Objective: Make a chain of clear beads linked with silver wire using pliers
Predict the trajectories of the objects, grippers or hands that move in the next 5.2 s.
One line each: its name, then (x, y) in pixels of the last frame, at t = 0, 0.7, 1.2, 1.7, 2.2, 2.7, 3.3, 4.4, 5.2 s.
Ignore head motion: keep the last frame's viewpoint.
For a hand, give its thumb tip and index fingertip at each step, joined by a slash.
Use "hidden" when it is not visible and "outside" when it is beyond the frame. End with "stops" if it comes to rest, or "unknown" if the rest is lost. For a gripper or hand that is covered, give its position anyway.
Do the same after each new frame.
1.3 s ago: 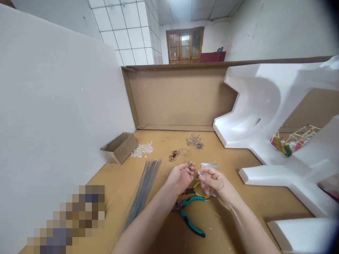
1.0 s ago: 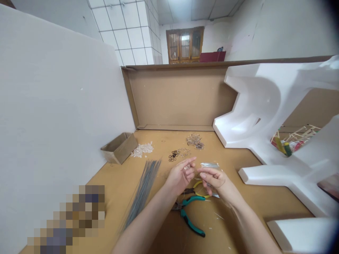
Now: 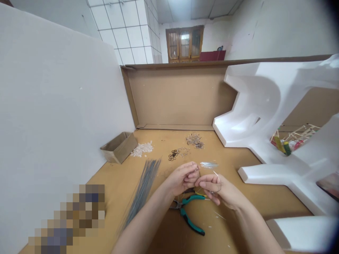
left hand: (197, 167)/(199, 170) (198, 168)/(198, 170) (202, 174)/(202, 173) (192, 163)/(196, 161) (193, 162)/(199, 169) (197, 165)/(195, 173) (202, 172)/(201, 173) (195, 164)/(199, 160) (195, 165)/(198, 158)
right hand: (200, 184)/(196, 186) (201, 182)/(198, 186) (201, 181)/(196, 182) (201, 178)/(195, 177) (201, 179)/(197, 182) (201, 181)/(197, 186) (201, 181)/(198, 186) (199, 178)/(194, 179) (199, 177)/(194, 176)

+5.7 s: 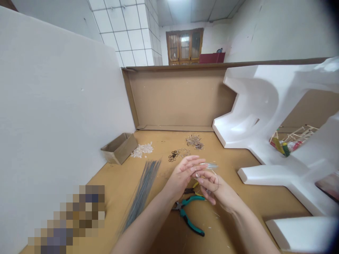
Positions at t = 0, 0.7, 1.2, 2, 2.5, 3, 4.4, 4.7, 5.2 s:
clear bead chain with silver wire: (198, 176) (199, 179) (203, 180) (202, 177) (201, 179) (201, 179) (201, 177) stops
left hand: (197, 166)/(198, 159) (199, 174)/(202, 168) (200, 178)/(203, 178) (201, 177)/(204, 175) (202, 178)/(205, 175) (201, 176)/(203, 175) (200, 177)/(201, 176) (200, 176)/(201, 175) (198, 173)/(199, 171)
right hand: (198, 178)/(194, 178) (201, 184)/(198, 181) (208, 182)/(199, 175) (208, 167)/(202, 182) (205, 170)/(204, 186) (203, 175)/(204, 184) (203, 173)/(204, 179) stops

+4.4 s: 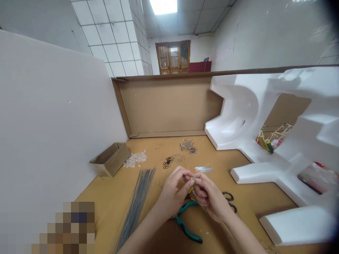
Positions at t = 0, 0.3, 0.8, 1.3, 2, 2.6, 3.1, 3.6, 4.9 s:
clear bead chain with silver wire: (193, 180) (193, 179) (193, 178) (192, 178) (193, 180) (195, 183) (199, 187) (201, 192) (191, 189)
left hand: (192, 180)/(193, 179) (192, 180)/(193, 178) (190, 176)/(191, 175) (190, 175)/(190, 175) (192, 180)/(192, 177) (194, 181)/(193, 177) (197, 187)/(200, 176) (199, 191)/(205, 186) (188, 178)/(188, 177)
right hand: (195, 176)/(196, 182) (195, 177)/(196, 182) (196, 176)/(197, 182) (195, 177)/(193, 182) (196, 177)/(195, 182) (196, 180)/(192, 179) (202, 170)/(195, 179) (201, 171)/(192, 176) (205, 174)/(194, 174)

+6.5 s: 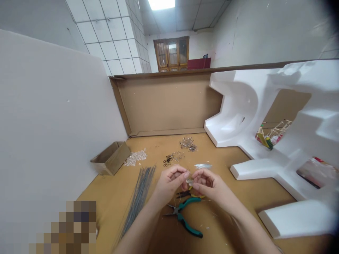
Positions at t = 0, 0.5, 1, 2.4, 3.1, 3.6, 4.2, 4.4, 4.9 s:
clear bead chain with silver wire: (190, 181) (190, 180) (191, 180) (195, 180) (196, 179) (194, 180) (194, 180) (194, 180) (197, 176)
single clear bead: hidden hidden hidden hidden (187, 166) (190, 168) (191, 169) (191, 169) (195, 174)
left hand: (190, 174)/(188, 176) (191, 176)/(190, 177) (189, 175)/(190, 177) (145, 154)/(144, 152) (186, 165)/(188, 165) (189, 166)/(190, 171) (189, 165)/(192, 172) (189, 165)/(193, 172) (195, 172)/(195, 172)
right hand: (193, 183)/(193, 179) (192, 183)/(190, 185) (190, 185)/(190, 191) (197, 180)/(196, 182) (196, 180)/(196, 182) (195, 182)/(194, 186) (194, 182)/(195, 186) (194, 181)/(195, 187) (196, 177)/(197, 180)

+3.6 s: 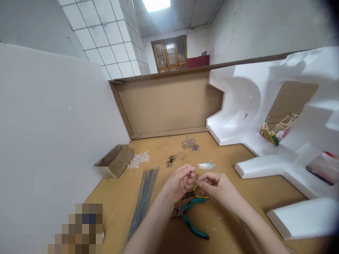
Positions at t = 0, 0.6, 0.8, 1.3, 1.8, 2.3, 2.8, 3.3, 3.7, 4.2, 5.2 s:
clear bead chain with silver wire: (197, 181) (198, 181) (198, 182) (200, 177) (204, 180) (195, 191) (190, 227) (187, 233) (187, 241) stops
single clear bead: (193, 169) (194, 169) (194, 170) (198, 174) (198, 179) hidden hidden hidden hidden hidden hidden
left hand: (191, 167)/(193, 172) (191, 166)/(195, 173) (191, 166)/(196, 173) (198, 173)/(198, 173) (197, 173)/(196, 174) (187, 179)/(187, 181) (181, 211)/(184, 211) (178, 218)/(182, 217) (178, 219)/(181, 225) (178, 222)/(182, 228) (177, 218)/(181, 227)
right hand: (198, 183)/(198, 187) (197, 183)/(198, 187) (198, 183)/(198, 188) (199, 178)/(201, 181) (200, 181)/(198, 167) (202, 190)/(195, 185) (198, 224)/(195, 216) (197, 223)/(193, 222) (198, 221)/(193, 219) (198, 223)/(194, 221) (200, 221)/(195, 218)

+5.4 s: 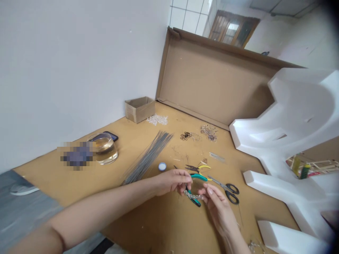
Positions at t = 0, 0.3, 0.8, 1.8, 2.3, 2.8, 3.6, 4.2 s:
clear bead chain with silver wire: (193, 196) (188, 190) (173, 194) (161, 186) (159, 186) stops
teal-handled pliers: (190, 183) (190, 183) (185, 180) (198, 197) (207, 198) (207, 196) (207, 193) (204, 194)
left hand: (191, 179)/(190, 183) (190, 174)/(190, 180) (186, 172)/(185, 178) (181, 171)/(180, 176) (180, 176)/(178, 180) (180, 178)/(176, 180) (180, 180)/(177, 181) (180, 181)/(177, 183)
right hand: (209, 190)/(205, 185) (204, 192)/(198, 188) (192, 198)/(193, 176) (203, 206)/(194, 199) (209, 210)/(203, 199) unknown

